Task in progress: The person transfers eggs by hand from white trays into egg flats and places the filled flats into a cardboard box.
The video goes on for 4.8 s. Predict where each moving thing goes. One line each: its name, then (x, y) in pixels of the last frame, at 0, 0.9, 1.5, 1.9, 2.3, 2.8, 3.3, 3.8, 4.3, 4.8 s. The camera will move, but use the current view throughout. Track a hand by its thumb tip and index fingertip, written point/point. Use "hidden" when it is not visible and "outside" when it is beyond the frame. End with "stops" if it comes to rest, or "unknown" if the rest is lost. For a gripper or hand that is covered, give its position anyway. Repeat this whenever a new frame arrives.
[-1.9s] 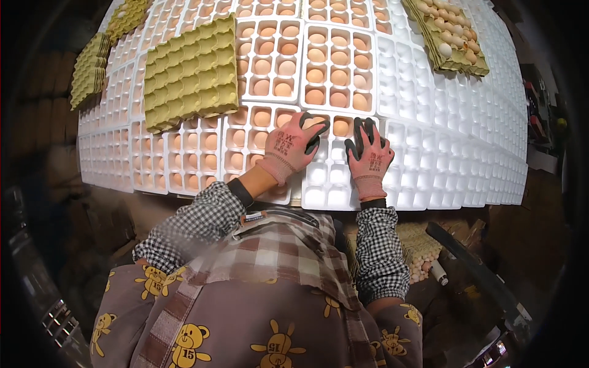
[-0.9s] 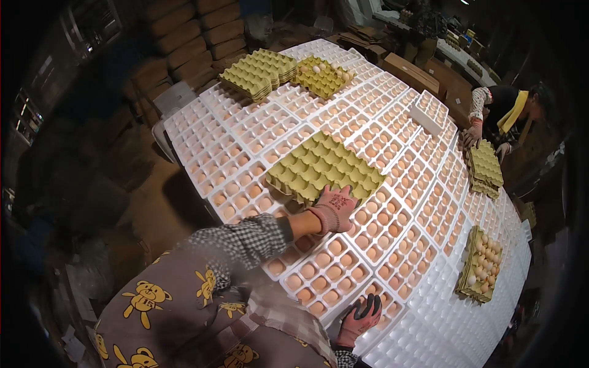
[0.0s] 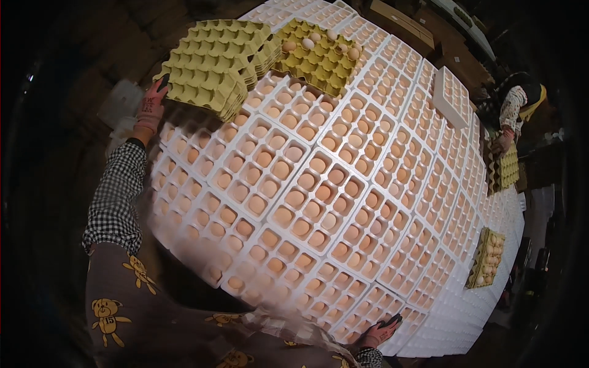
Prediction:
empty green egg flat: (214, 63) (243, 98) stops
stack of filled egg flats: hidden hidden outside outside outside outside (259, 366) outside outside outside
left hand: (160, 102)/(168, 87) (347, 337)/(357, 336) outside (275, 351)/(270, 352) (262, 348)/(264, 343) (256, 325)/(255, 316) unknown
right hand: (380, 323)/(400, 317) (334, 355)/(347, 359) (274, 356)/(275, 359) (255, 353)/(252, 349) outside/(243, 364) (240, 355)/(237, 349) (244, 361)/(241, 356) outside outside outside

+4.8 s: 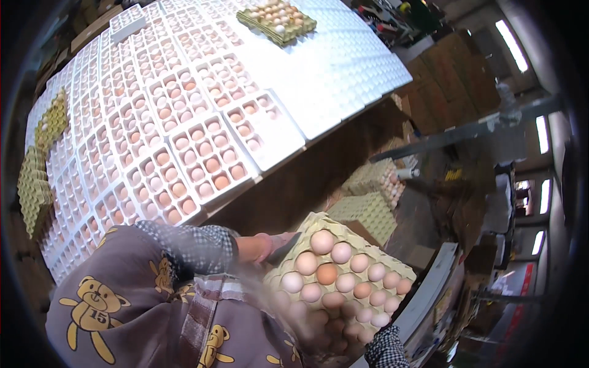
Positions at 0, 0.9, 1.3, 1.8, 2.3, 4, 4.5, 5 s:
stack of filled egg flats: (341, 283) (352, 97) (326, 62) hidden hidden (361, 36) stops
green flat of brown eggs: hidden hidden hidden hidden hidden (306, 95) (312, 91) (314, 86)
partly filled egg flats with a cracked egg: (277, 20) (277, 20) (277, 20) (277, 20) (277, 20) (256, 30) (272, 18) (182, 53)
right hand: (395, 289)/(391, 281) (377, 50)/(367, 52) (338, 46)/(328, 49) (371, 55)/(374, 49) (386, 70)/(393, 67) (387, 38)/(381, 36) (338, 71)/(338, 66) (336, 67)/(337, 63)

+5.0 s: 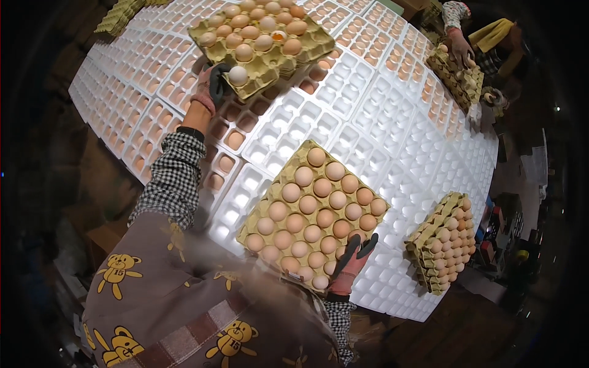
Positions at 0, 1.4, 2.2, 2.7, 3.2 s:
green flat of brown eggs: (313, 217) (352, 239) stops
partly filled egg flats with a cracked egg: (260, 41) (225, 58) stops
handful of brown eggs: hidden (299, 249) (297, 246) (172, 188) (179, 202)
handful of brown eggs: hidden (346, 288) (356, 248) (209, 197) (206, 169)
left hand: (215, 72)/(216, 67) (304, 264)/(314, 243) (289, 253)/(292, 226) (179, 197)/(172, 179) (182, 213)/(173, 191)
right hand: (355, 235)/(373, 232) (345, 290)/(347, 277) (347, 258)/(360, 240) (204, 219)/(208, 198) (195, 173)/(200, 158)

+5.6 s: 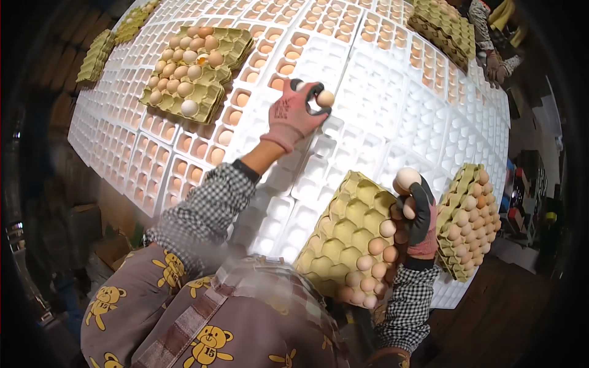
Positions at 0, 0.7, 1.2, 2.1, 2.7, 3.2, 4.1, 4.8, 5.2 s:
handful of brown eggs: (319, 97) (300, 80) (304, 79) hidden hidden hidden hidden hidden hidden
handful of brown eggs: (407, 189) (342, 59) (340, 59) hidden hidden hidden hidden hidden hidden
handful of brown eggs: hidden hidden hidden (350, 289) (359, 292) (382, 284) (358, 102) (375, 62) (325, 101)
left hand: (329, 119)/(323, 92) (310, 89)/(311, 74) (314, 90)/(314, 75) (308, 111)/(313, 98) (349, 269)/(364, 247) (380, 227)/(383, 217) (277, 118)/(280, 98) (280, 126)/(280, 105) (274, 124)/(274, 103)
right hand: (416, 185)/(405, 175) (333, 56)/(336, 51) (327, 60)/(340, 42) (356, 305)/(364, 293) (352, 298)/(364, 285) (373, 289)/(384, 272) (353, 111)/(364, 94) (367, 64)/(376, 53) (321, 107)/(324, 99)

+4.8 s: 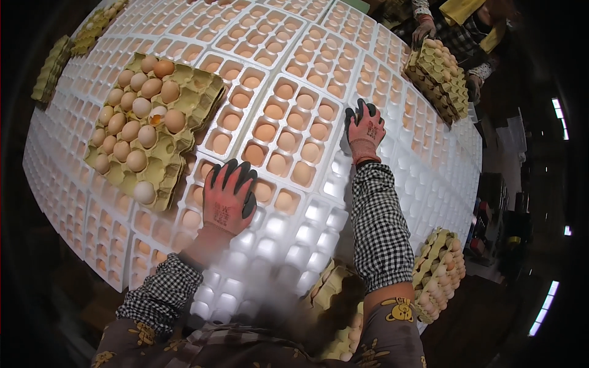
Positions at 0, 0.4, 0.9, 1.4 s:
handful of brown eggs: (359, 115) (301, 168) hidden hidden
left hand: (249, 202)/(249, 178) (242, 196)/(242, 172) (248, 171)/(246, 148) (268, 136)/(269, 117)
right hand: (351, 117)/(362, 104) (297, 177)/(300, 166) (386, 308)/(402, 292) (330, 342)/(330, 331)

